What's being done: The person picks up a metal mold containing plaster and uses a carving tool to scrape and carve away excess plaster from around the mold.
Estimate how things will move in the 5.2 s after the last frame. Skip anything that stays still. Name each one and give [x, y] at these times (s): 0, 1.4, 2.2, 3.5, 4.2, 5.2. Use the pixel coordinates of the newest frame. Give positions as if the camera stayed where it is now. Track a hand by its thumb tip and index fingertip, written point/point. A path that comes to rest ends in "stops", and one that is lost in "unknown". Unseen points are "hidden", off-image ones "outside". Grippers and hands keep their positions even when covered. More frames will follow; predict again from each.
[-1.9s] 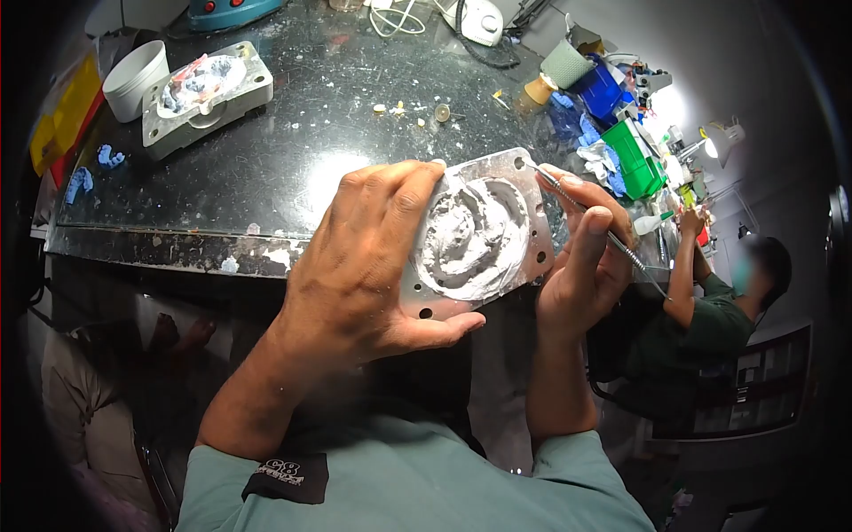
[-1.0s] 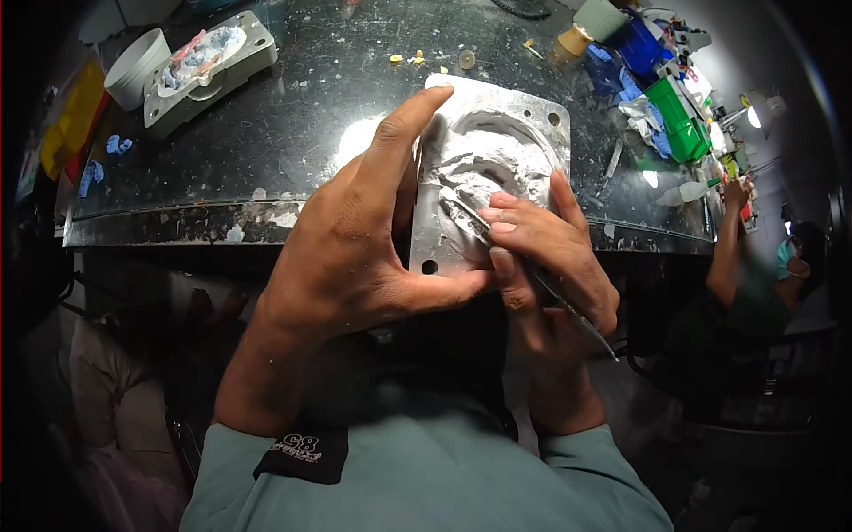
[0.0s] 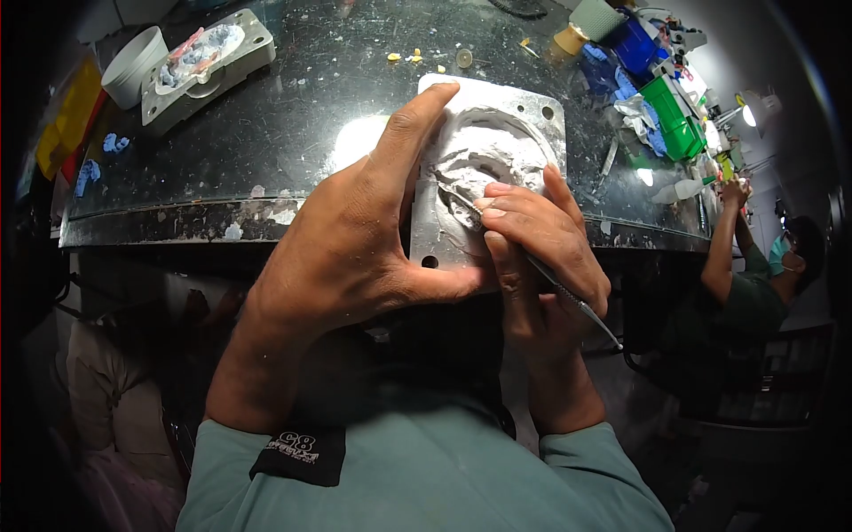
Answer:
square metal mold with white plaster: [487, 176] [497, 182] [485, 181] [483, 163] [477, 158] [481, 164]
thin metal carving tool with knurled grip: [532, 261] [627, 269] [595, 273] [552, 292] [566, 291] [563, 300]
left hand: [476, 274]/[452, 84] [444, 322]/[453, 94] [455, 279]/[426, 89] [464, 253]/[411, 46] [451, 239]/[410, 62] [458, 252]/[415, 66]
right hand: [480, 235]/[486, 216] [626, 271]/[616, 239] [592, 284]/[604, 250] [519, 287]/[553, 271] [529, 283]/[550, 268] [517, 293]/[545, 275]

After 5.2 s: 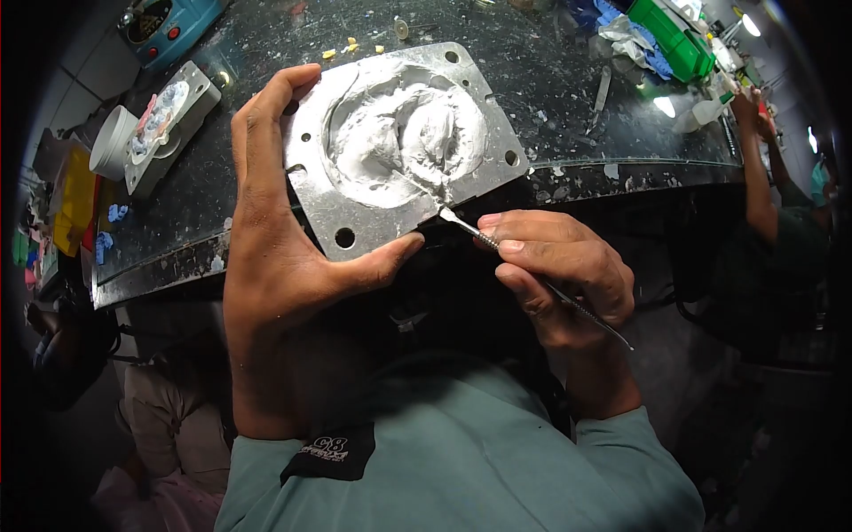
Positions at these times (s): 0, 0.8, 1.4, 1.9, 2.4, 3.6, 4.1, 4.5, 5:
thin metal carving tool with knurled grip: [538, 277] [538, 277] [532, 288] [520, 286] [620, 160] [526, 280] [521, 271] [555, 249] [563, 243]
left hand: [404, 241]/[306, 67] [404, 242]/[306, 68] [401, 242]/[305, 69] [401, 242]/[303, 69] [391, 243]/[301, 74] [413, 236]/[291, 90] stops
right hand: [482, 275]/[505, 250] [493, 272]/[514, 248] [484, 276]/[506, 252] [460, 272]/[474, 259] [621, 235]/[629, 150] [498, 260]/[508, 243] [493, 268]/[495, 247] [558, 236]/[541, 220] [562, 249]/[538, 218]

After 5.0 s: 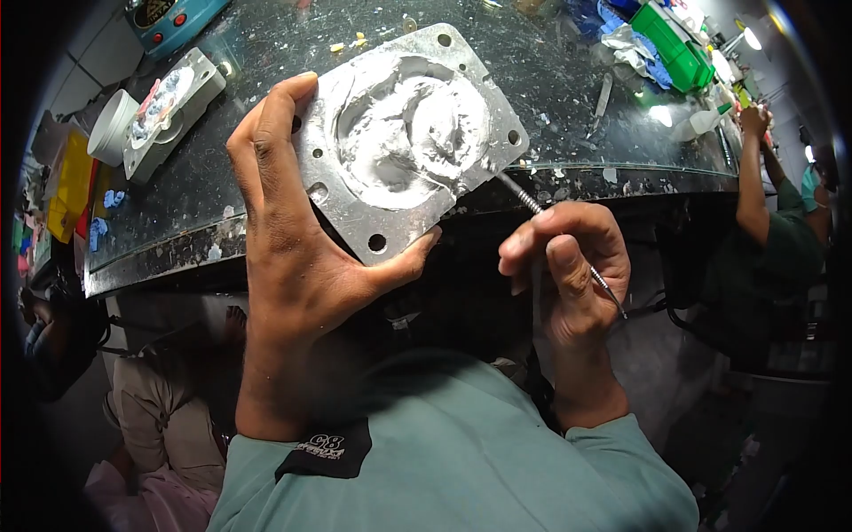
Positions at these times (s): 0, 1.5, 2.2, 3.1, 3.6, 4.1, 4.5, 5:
thin metal carving tool with knurled grip: [566, 239] [519, 234] [504, 243] [496, 197] [486, 177] [484, 166] [486, 159] [474, 171]
left hand: [410, 227]/[302, 72] [434, 251]/[310, 68] [403, 231]/[310, 71] [406, 232]/[310, 70] unknown
right hand: [566, 245]/[542, 216] [504, 228]/[491, 215] [489, 240]/[476, 234] [490, 204]/[479, 178] [495, 176]/[467, 155] [493, 172]/[464, 154] [485, 165]/[467, 148] [470, 178]/[458, 157]

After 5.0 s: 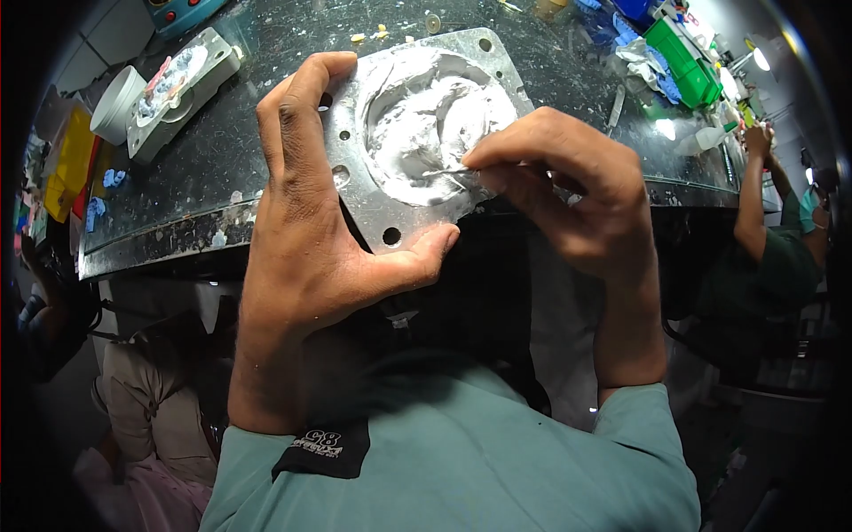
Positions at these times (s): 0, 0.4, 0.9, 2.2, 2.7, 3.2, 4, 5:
square metal mold with white plaster: [433, 128] [433, 129] [432, 128] [424, 136] [445, 126] [440, 121] [401, 137] [434, 148]
thin metal carving tool with knurled grip: [499, 172] [530, 161] [524, 161] [678, 176] [678, 130] [613, 85] hidden hidden
right hand: [494, 178]/[486, 156] [517, 172]/[503, 155] [509, 172]/[495, 153] [695, 162]/[702, 105] [676, 103]/[664, 86] [602, 76]/[596, 66] [617, 105]/[625, 95] [601, 85]/[612, 87]

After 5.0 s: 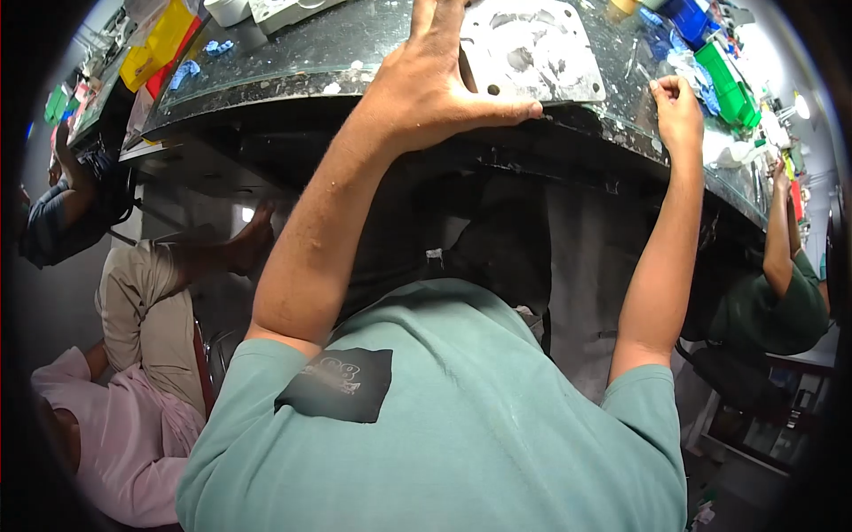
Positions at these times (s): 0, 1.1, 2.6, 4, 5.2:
square metal mold with white plaster: [530, 51] [525, 28] [528, 35] [539, 33] [554, 45]
flat-handled steel scalpel: [652, 93] [652, 93] [652, 93] [660, 99] [609, 160]
left hand: [529, 109]/outside [555, 113]/outside [545, 117]/outside [510, 99]/outside [525, 96]/[559, 3]
right hand: [650, 80]/[659, 85] [654, 84]/[653, 78] [649, 82]/[656, 81] [665, 111]/[665, 107] [580, 124]/[597, 103]

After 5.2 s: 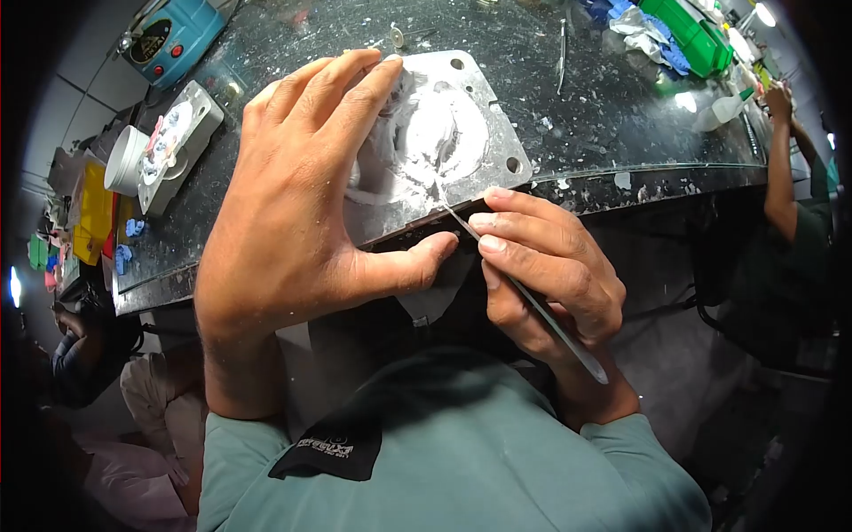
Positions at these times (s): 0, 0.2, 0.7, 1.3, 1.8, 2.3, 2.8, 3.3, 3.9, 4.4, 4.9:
square metal mold with white plaster: [419, 142] [421, 141] [418, 142] [422, 140] [425, 138] [426, 135] [425, 134] [424, 131] [424, 129] [366, 117] [353, 130]
flat-handled steel scalpel: [532, 298] [532, 298] [524, 303] [515, 320] [534, 303] [540, 295] [535, 307] [534, 301] [610, 253] [619, 283] [608, 273]
left hand: [407, 236]/[404, 65] [403, 237]/[403, 64] [400, 235]/[401, 69] [419, 229]/[406, 69] [420, 224]/[396, 67] [418, 222]/[399, 71] [411, 208]/[398, 67] [429, 207]/[400, 66] [431, 215]/[392, 64] [403, 62]/[290, 66] [278, 107]/[281, 146]
right hand: [485, 255]/[493, 243] [473, 264]/[482, 244] [468, 263]/[482, 247] [471, 259]/[472, 250] [482, 260]/[485, 244] [482, 260]/[490, 241] [486, 248]/[480, 235] [485, 230]/[480, 215] [538, 188]/[556, 166] [576, 248]/[596, 233] [566, 249]/[587, 216]

